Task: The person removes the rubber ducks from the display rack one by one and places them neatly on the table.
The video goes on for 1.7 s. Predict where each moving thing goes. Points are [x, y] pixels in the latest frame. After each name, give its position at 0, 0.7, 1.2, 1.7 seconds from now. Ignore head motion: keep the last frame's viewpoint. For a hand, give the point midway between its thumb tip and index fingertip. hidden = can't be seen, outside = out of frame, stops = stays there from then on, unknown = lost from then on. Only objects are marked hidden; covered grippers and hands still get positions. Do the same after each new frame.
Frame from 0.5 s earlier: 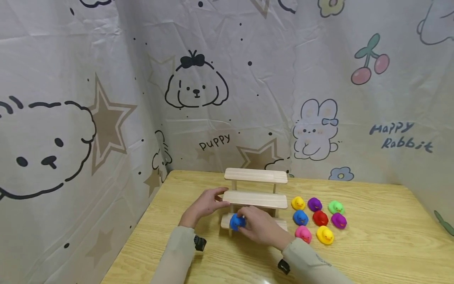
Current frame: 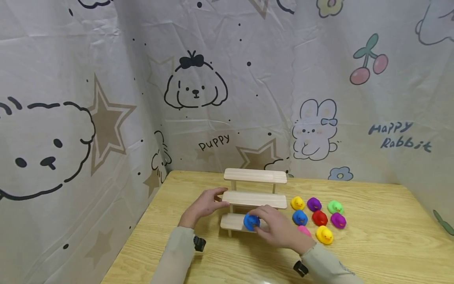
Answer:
blue rubber duck: [251, 222] [298, 210] [322, 212] hidden
right hand: [250, 219] [297, 209] [321, 211] unknown

